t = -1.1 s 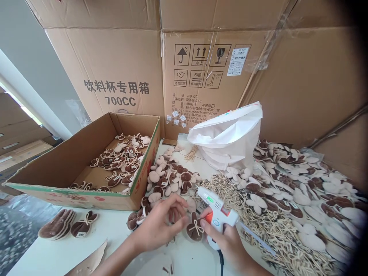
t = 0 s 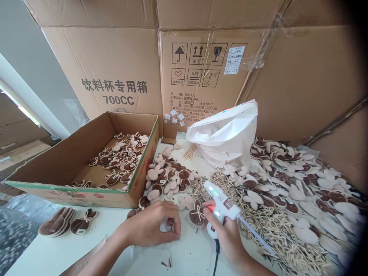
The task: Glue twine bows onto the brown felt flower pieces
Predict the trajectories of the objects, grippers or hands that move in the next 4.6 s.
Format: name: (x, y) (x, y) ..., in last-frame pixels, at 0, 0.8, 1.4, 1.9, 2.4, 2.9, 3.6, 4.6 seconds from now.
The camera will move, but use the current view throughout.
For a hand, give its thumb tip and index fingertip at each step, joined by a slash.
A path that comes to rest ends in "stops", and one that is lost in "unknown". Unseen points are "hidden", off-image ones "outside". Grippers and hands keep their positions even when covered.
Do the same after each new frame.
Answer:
left hand: (178, 236)/(179, 237) (183, 207)/(179, 212) (183, 205)/(180, 211) (187, 211)/(184, 211) (187, 221)/(182, 227) (197, 239)/(198, 233) (196, 230)/(200, 231) (196, 227)/(197, 226)

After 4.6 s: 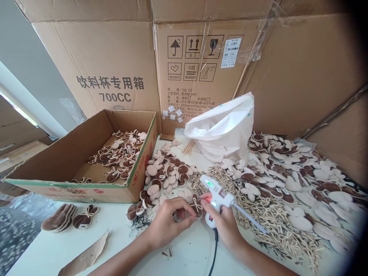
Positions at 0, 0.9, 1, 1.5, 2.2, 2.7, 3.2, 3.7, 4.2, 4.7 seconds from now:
white hot glue gun: (217, 195) (215, 197) (216, 196) (217, 196) (215, 196) (215, 196) (214, 196) stops
brown felt piece with twine bow: (196, 207) (194, 206) (193, 206) (193, 203) (193, 203) (193, 200) (193, 203) (192, 209) (191, 206) (195, 212)
left hand: (195, 218)/(196, 218) (192, 216)/(189, 208) (192, 215)/(188, 202) (193, 209)/(191, 201) (192, 207)/(186, 217) (190, 200)/(184, 214) (191, 205)/(185, 217) (193, 213)/(188, 223) (184, 196)/(184, 212) (189, 203)/(186, 218)
right hand: (202, 198)/(203, 198) (202, 201)/(201, 200) (202, 201)/(201, 200) (202, 201)/(202, 200) (201, 202)/(201, 201) (201, 202)/(200, 202) (200, 201)/(200, 204) (200, 203)/(199, 200) (198, 210)/(199, 206) (200, 202)/(199, 202)

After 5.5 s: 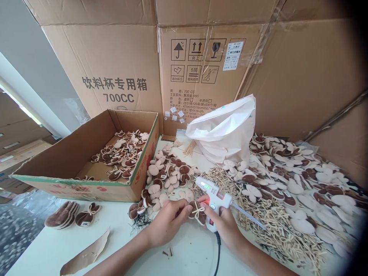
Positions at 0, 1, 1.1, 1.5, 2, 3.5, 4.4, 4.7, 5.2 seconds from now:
left hand: (191, 205)/(185, 219) (197, 211)/(192, 217) (193, 204)/(191, 214) (181, 191)/(185, 209) (194, 205)/(188, 224) (194, 210)/(192, 209) (197, 212)/(199, 211) (200, 216)/(201, 227) (188, 205)/(192, 202)

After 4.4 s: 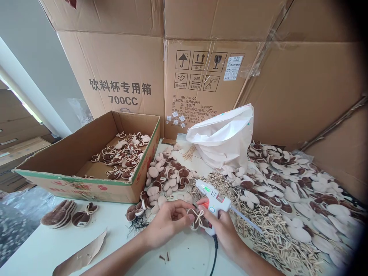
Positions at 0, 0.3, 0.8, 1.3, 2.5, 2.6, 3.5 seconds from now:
brown felt piece with twine bow: (197, 218) (196, 221) (195, 209) (197, 206) (195, 217) (194, 217) (195, 214)
left hand: (196, 215)/(197, 214) (198, 218)/(198, 230) (187, 207)/(191, 205) (193, 209)/(189, 217) (191, 210)/(183, 224) (190, 210)/(183, 224) (188, 205)/(182, 223)

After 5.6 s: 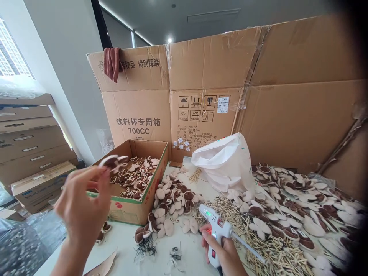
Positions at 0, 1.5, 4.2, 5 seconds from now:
white hot glue gun: (216, 225) (221, 230) (213, 241) (216, 247)
brown felt flower piece: hidden (183, 214) (182, 213) (189, 225)
left hand: (113, 173)/(112, 167) (183, 210)/(185, 212) (183, 213)/(179, 216) (188, 224)/(187, 221)
right hand: (204, 226)/(203, 231) (211, 230)/(204, 232) (202, 241)/(210, 258) (205, 251)/(201, 239)

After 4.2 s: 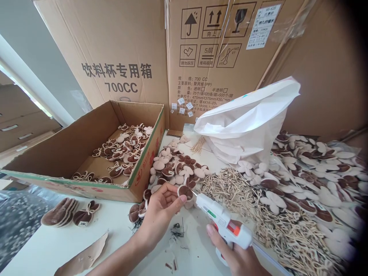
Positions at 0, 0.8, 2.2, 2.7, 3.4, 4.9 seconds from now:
white hot glue gun: (223, 222) (234, 241) hidden (241, 215) (241, 216) (234, 215)
brown felt flower piece: (185, 194) (193, 206) (209, 244) stops
small twine bow: hidden hidden hidden (199, 211) (211, 223) (206, 222)
left hand: (187, 194)/(181, 196) (192, 205)/(191, 199) (232, 191)/(232, 192) (188, 212)/(198, 216) (203, 235)/(212, 231) (198, 213)/(199, 219)
right hand: (210, 224)/(218, 238) (218, 242)/(215, 233) unknown

